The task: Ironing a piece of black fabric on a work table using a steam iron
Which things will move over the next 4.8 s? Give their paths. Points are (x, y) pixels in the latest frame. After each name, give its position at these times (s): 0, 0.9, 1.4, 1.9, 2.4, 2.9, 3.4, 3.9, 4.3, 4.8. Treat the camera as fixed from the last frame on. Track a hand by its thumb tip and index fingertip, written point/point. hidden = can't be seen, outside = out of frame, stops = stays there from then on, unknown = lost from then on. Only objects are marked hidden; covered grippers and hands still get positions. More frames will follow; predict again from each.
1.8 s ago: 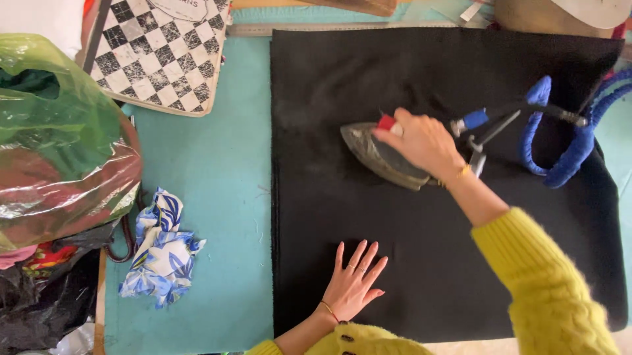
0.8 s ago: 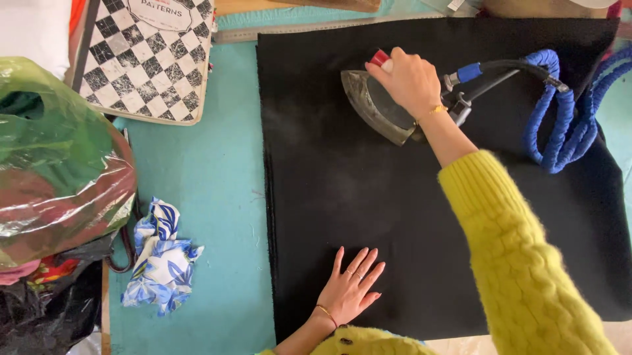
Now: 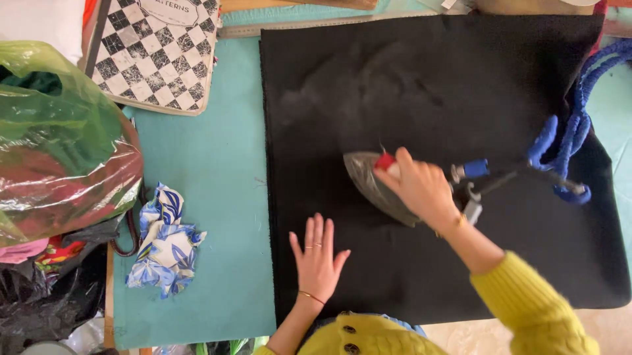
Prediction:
steam iron with blue hose: (397, 186) (398, 139) (402, 134) (398, 132) (388, 97) (384, 90) (429, 236) (434, 240) (416, 183) (411, 184)
left hand: (348, 251)/(331, 221) (335, 246)/(316, 217) (330, 274)/(306, 251) (349, 262)/(317, 242) (343, 261)/(311, 246) (342, 259)/(310, 241) (336, 259)/(306, 245) (332, 261)/(306, 244) stops
right hand: (377, 174)/(402, 165) (376, 109)/(405, 107) (387, 97)/(411, 106) (375, 93)/(403, 82) (361, 57)/(386, 49) (357, 57)/(378, 45) (407, 215)/(424, 194) (412, 235)/(432, 219) (389, 162)/(413, 146) (385, 154)/(412, 143)

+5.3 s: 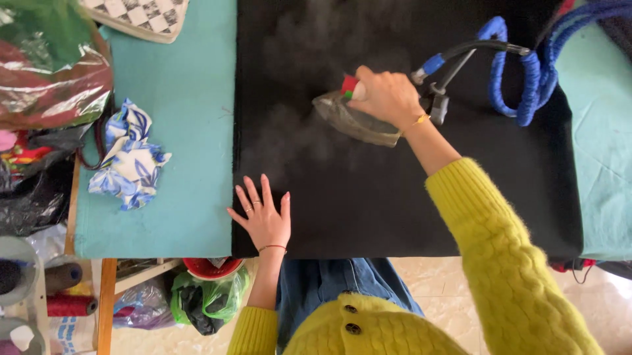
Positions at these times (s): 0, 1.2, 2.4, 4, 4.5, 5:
steam iron with blue hose: (365, 115) outside outside hidden hidden hidden
black fabric: (400, 108) (400, 108) (403, 129) (391, 140) stops
left hand: (288, 196)/(263, 177) (268, 192)/(241, 186) (217, 198)/(218, 213) (432, 202)/(421, 174) (433, 202)/(420, 173) (433, 202)/(414, 170)
right hand: (347, 104)/(366, 86) outside (598, 209)/(595, 212) unknown

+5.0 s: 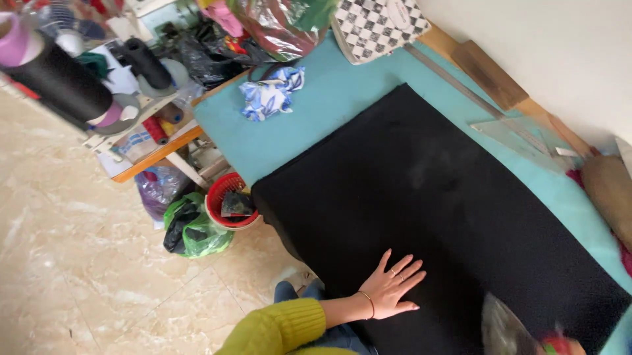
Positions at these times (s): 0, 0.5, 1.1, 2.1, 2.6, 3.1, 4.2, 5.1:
steam iron with blue hose: hidden (486, 307) (541, 252) (510, 298) (532, 253) (538, 240) (538, 241) (536, 232)
left hand: (419, 310)/(426, 273) (414, 311)/(424, 276) (420, 329)/(443, 296) (427, 325)/(433, 318) (424, 318)/(445, 291) (420, 292)/(433, 260) (356, 189)/(345, 165) (341, 164)/(327, 144)

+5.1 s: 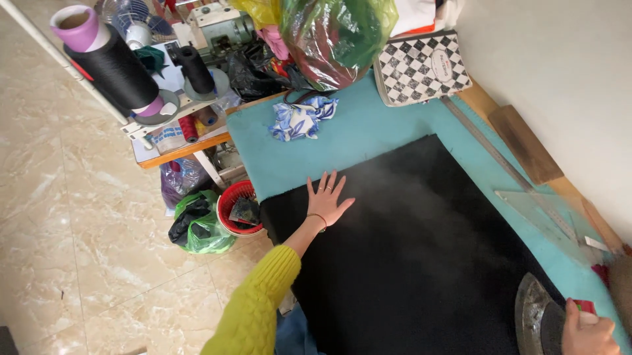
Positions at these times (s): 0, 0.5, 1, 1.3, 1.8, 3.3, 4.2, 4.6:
steam iron with blue hose: (548, 320) (531, 330) outside outside (533, 318) (507, 301) (513, 294) outside
left hand: (354, 198)/(345, 176) (356, 198)/(347, 175) (348, 203)/(342, 179) (347, 205)/(341, 180) (349, 203)/(341, 179) (364, 234)/(360, 207) (356, 213)/(354, 190) (354, 213)/(353, 192)
right hand: (569, 294)/(597, 323) (551, 311)/(574, 337) outside outside (542, 291)/(567, 320) (510, 274)/(537, 292) (518, 264)/(536, 284) outside

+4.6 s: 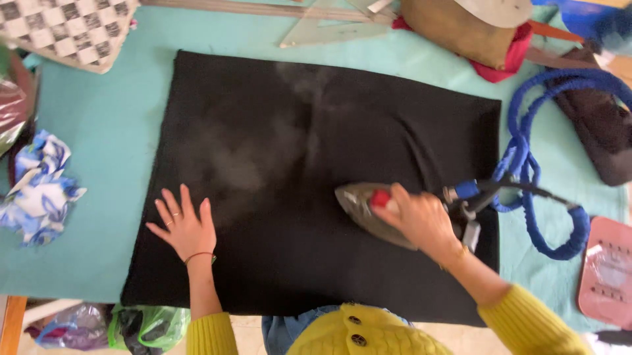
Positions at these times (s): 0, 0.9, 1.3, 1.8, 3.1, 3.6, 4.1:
steam iron with blue hose: (387, 213) (451, 137) (447, 132) (447, 124) (450, 121) (423, 221) (397, 233)
right hand: (375, 213)/(399, 201) (436, 117)/(469, 118) (438, 111)/(470, 110) (437, 96)/(471, 103) (443, 92)/(470, 97) (411, 220)/(436, 211) (382, 223)/(411, 221)

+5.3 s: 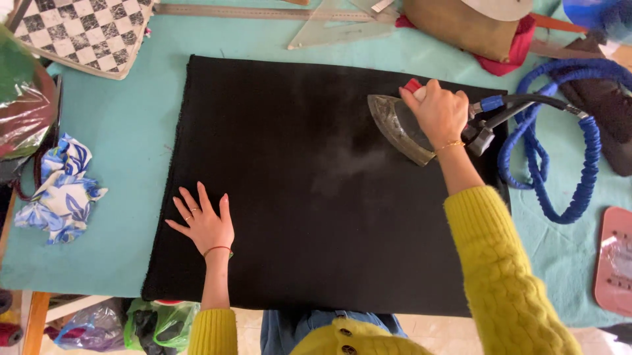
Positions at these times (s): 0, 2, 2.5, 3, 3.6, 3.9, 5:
steam iron with blue hose: (413, 125) (360, 236) (328, 152) (330, 128) (336, 116) (333, 109) (284, 156)
right hand: (400, 93)/(431, 98) (346, 233)/(372, 223) (317, 122)/(346, 130) (317, 89)/(345, 101) (324, 80)/(350, 87) (318, 76)/(349, 81) (272, 147)/(296, 142)

